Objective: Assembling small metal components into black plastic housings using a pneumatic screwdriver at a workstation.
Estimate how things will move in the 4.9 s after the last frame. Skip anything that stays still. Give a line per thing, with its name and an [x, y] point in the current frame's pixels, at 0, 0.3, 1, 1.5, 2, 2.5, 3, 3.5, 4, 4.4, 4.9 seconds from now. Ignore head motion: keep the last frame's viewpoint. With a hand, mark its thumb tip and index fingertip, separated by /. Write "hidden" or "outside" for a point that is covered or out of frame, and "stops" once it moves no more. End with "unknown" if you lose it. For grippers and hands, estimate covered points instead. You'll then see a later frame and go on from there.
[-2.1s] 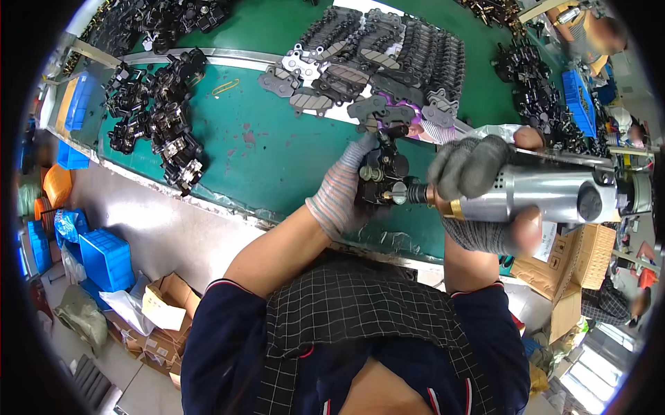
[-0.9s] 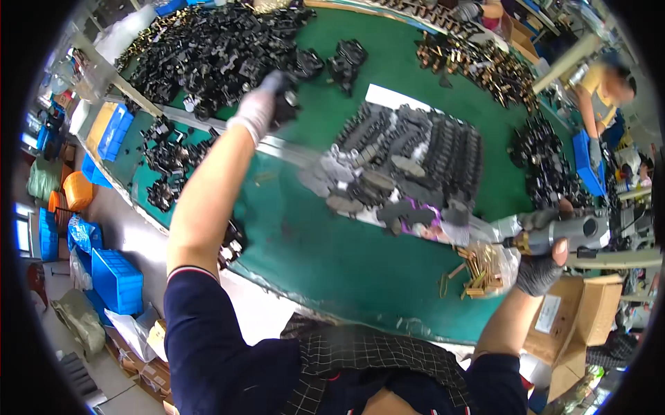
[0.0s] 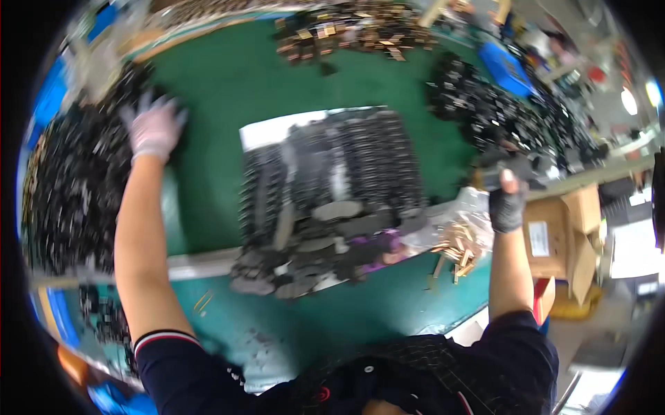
silver pneumatic screwdriver: [514, 169] [547, 210] stops
black brake caliper: hidden hidden [474, 126] [469, 141] [462, 157] [407, 316] [345, 342] [283, 344] [238, 350] [224, 365] [224, 365]
black brake caliper: hidden hidden hidden hidden [467, 131] [416, 277] [378, 322] [391, 325] [278, 348] [279, 371] [279, 371]
black brake caliper: hidden hidden hidden hidden hidden [479, 170] [466, 155] [456, 144] [410, 316] [378, 322] [398, 314]
left hand: [183, 113]/[171, 102] [251, 78]/[242, 43] [480, 141]/[467, 114] [457, 159]/[456, 145] [440, 167]/[438, 143] [404, 316]/[387, 282] [342, 341]/[326, 323] [398, 335]/[403, 312] [285, 348]/[281, 331] [385, 330]/[369, 300] [391, 330]/[399, 298]
right hand: [508, 173]/[498, 144] [500, 138]/[501, 123] [483, 127]/[489, 124] [442, 171]/[442, 146] [457, 177]/[457, 145] [406, 325]/[410, 284] [459, 258]/[458, 242] [451, 153]/[457, 125] [413, 319]/[419, 314] [412, 288]/[415, 282] [400, 217]/[397, 192]

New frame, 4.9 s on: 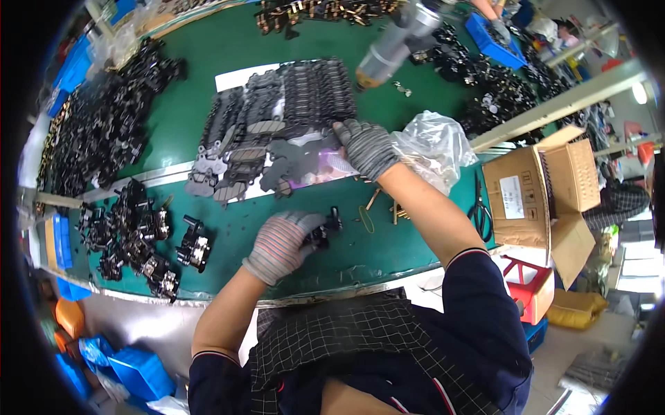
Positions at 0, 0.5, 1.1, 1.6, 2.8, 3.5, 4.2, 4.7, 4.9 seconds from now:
black brake caliper: [320, 230] [300, 224] [300, 224] [300, 224] [307, 209] [301, 205] [301, 198] stops
pair of dark brake pads: [343, 133] [365, 225] [341, 262] [333, 251] [333, 251] [333, 251] [323, 253] [322, 249] [310, 216]
left hand: [315, 251]/[321, 213] [328, 277]/[325, 259] [335, 267]/[336, 250] [328, 262]/[324, 243] [301, 240]/[297, 227] [300, 238]/[300, 220] [314, 265]/[306, 249] [309, 259]/[302, 244] [299, 239]/[292, 224]
right hand: [343, 147]/[338, 122] [357, 227]/[364, 210] [406, 99]/[410, 91] [407, 110]/[408, 101] [327, 210]/[325, 184] [330, 210]/[327, 186] [338, 253]/[330, 240] [337, 248]/[334, 233] [331, 225]/[326, 208]

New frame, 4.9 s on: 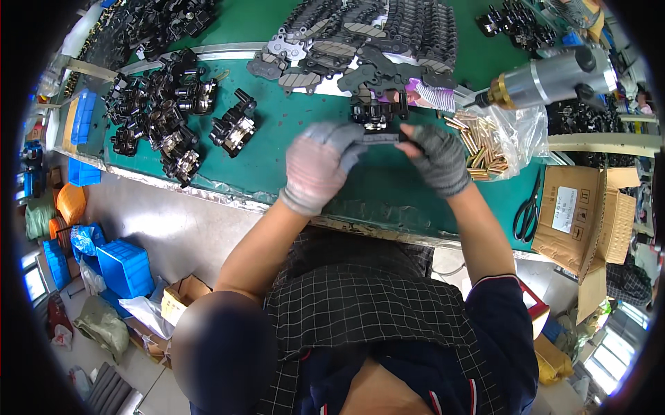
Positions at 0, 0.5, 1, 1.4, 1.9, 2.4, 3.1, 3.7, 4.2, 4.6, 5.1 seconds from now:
silver pneumatic screwdriver: [545, 80] [545, 80] [545, 80] [545, 80] [545, 80] [545, 80] [517, 63] [487, 97] [520, 162] [514, 155] [508, 134]
black brake caliper: [375, 112] [379, 146] [382, 182] [363, 146] [358, 152] [367, 145] [379, 137] [379, 153] [385, 157] [388, 155] [386, 144]
brass threaded pin: hidden hidden hidden [405, 155] [366, 153] [375, 144] [378, 123] hidden hidden hidden hidden
brass threaded pin: hidden hidden hidden hidden hidden [380, 173] [384, 155] [378, 174] [385, 181] [391, 175] hidden
left hand: [360, 157]/[360, 137] [369, 138]/[385, 116] [380, 187]/[383, 158] [358, 131]/[357, 130] [343, 126]/[359, 130] [346, 110]/[375, 118] [351, 100]/[379, 116] [354, 113]/[386, 129] [360, 116]/[389, 135] [369, 123]/[398, 137] [365, 106]/[395, 122]
right hand: [397, 156]/[400, 135] [382, 141]/[383, 128] [437, 125]/[441, 122] [419, 166]/[430, 159] [378, 164]/[383, 150] [389, 186]/[385, 170] [501, 47]/[474, 3] [454, 97]/[418, 32] [514, 208]/[473, 85] [495, 178]/[468, 83] [479, 143]/[445, 61]

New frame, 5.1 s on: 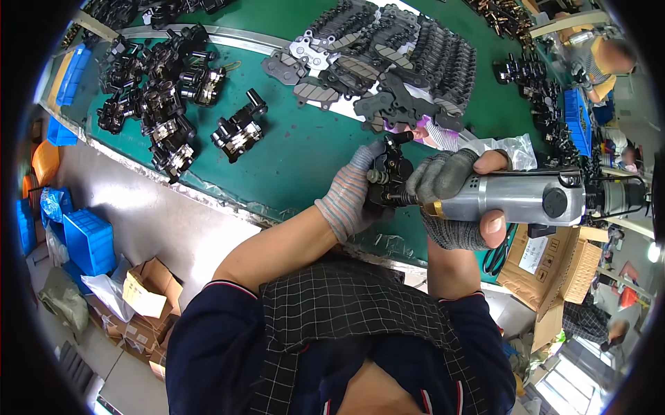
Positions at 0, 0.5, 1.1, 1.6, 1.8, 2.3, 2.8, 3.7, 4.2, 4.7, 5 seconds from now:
silver pneumatic screwdriver: [507, 197] [582, 143] stops
black brake caliper: [239, 129] [244, 124] [250, 119] [352, 174] [328, 172] [363, 149] [363, 149] [370, 153] [374, 176] [373, 160] [376, 182]
black brake caliper: [389, 176] [354, 60] hidden hidden hidden hidden hidden hidden hidden hidden hidden
pair of dark brake pads: hidden hidden [377, 106] [366, 115] [368, 131] [377, 203] [372, 195] hidden hidden hidden hidden
brass threaded pin: hidden hidden hidden hidden hidden hidden hidden hidden [440, 174] [415, 183] [384, 189]
left hand: [380, 138]/[400, 156] [339, 20]/[359, 41] [259, 126]/[263, 97] [332, 193]/[358, 177] [316, 188]/[337, 166] [354, 211]/[368, 189] [357, 198]/[360, 177] [361, 165]/[375, 133] [374, 184]/[373, 149] [382, 164]/[369, 144] [370, 149]/[386, 158]
right hand: [496, 226]/[487, 139] [587, 175]/[588, 112] [395, 130]/[396, 111] [358, 137]/[378, 115] [366, 148]/[383, 122] [383, 212]/[393, 190] [386, 200]/[393, 184] [447, 180]/[458, 173] [434, 184]/[437, 170] [419, 194]/[425, 183] [390, 194]/[391, 183]

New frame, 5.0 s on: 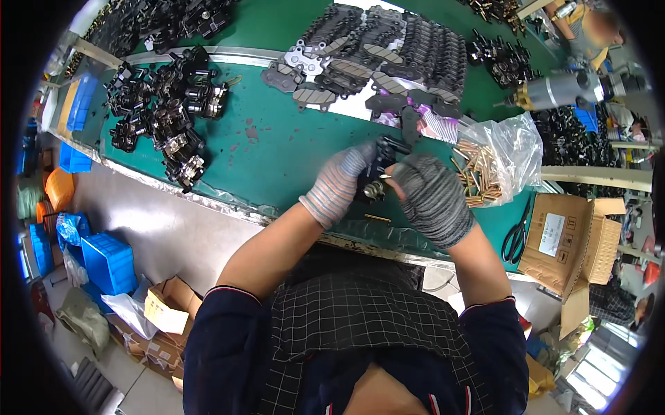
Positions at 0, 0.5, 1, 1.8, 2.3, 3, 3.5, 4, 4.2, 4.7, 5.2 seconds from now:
silver pneumatic screwdriver: [559, 91] [559, 91] [499, 92] [517, 162] [512, 204] [533, 21] stops
black brake caliper: [376, 170] [365, 163] [377, 159] [380, 164] [390, 178] [334, 58] [300, 2] [300, 2] [300, 2] [300, 2] hidden
black brake caliper: [187, 170] [187, 170] [187, 170] [187, 170] [187, 170] hidden hidden [198, 160] [201, 161] [380, 120] [359, 129]
pair of dark brake pads: hidden hidden hidden hidden hidden [323, 97] [306, 98] [379, 160] [416, 172] [401, 163] [374, 173]
brass threaded pin: [386, 176] [374, 156] [376, 148] hidden hidden hidden hidden hidden hidden hidden hidden
brass threaded pin: hidden [369, 185] [382, 178] [384, 185] hidden hidden hidden hidden hidden hidden hidden
left hand: [366, 139]/[385, 148] [343, 129]/[372, 131] [357, 123]/[381, 132] [360, 126]/[390, 139] [375, 139]/[405, 152] outside [291, 108]/[288, 90] [212, 158]/[201, 129] [198, 164]/[197, 141] [370, 137]/[395, 117] [354, 182]/[355, 161]
right hand: [392, 181]/[391, 169] [369, 201]/[364, 180] [519, 109]/[469, 48] [548, 214]/[501, 83] [522, 240]/[481, 141] [330, 118]/[327, 97] [309, 119]/[313, 99] [386, 170]/[390, 153] [414, 175]/[418, 158] [404, 174]/[409, 156] [390, 186]/[393, 169]

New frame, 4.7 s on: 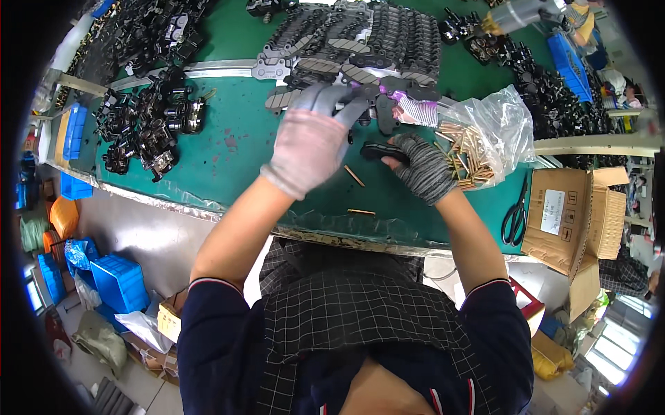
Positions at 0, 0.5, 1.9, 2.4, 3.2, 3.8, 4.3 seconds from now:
silver pneumatic screwdriver: [517, 13] [517, 13] [517, 13] [517, 13] [517, 13] [456, 89] [434, 119]
black brake caliper: [353, 112] [334, 124] [275, 181] [331, 204] [332, 175] [346, 167] [345, 178]
pair of dark brake pads: [383, 153] [354, 166] hidden hidden hidden hidden hidden
brass threaded pin: [362, 212] [362, 212] hidden [362, 197] [344, 191] [353, 187] [350, 202]
brass threaded pin: [354, 175] [354, 175] hidden [328, 202] [326, 159] [341, 150] [337, 167]
left hand: [343, 131]/[364, 106] [335, 177]/[334, 156] [241, 157]/[284, 155] [294, 174]/[341, 173] [299, 141]/[338, 147] [319, 128]/[352, 134] [318, 142]/[356, 148]
right hand: [387, 164]/[391, 145] [373, 177]/[374, 160] [360, 212]/[355, 204] [345, 196]/[344, 184] [465, 156]/[522, 123] [507, 110]/[405, 21] [463, 176]/[389, 72]

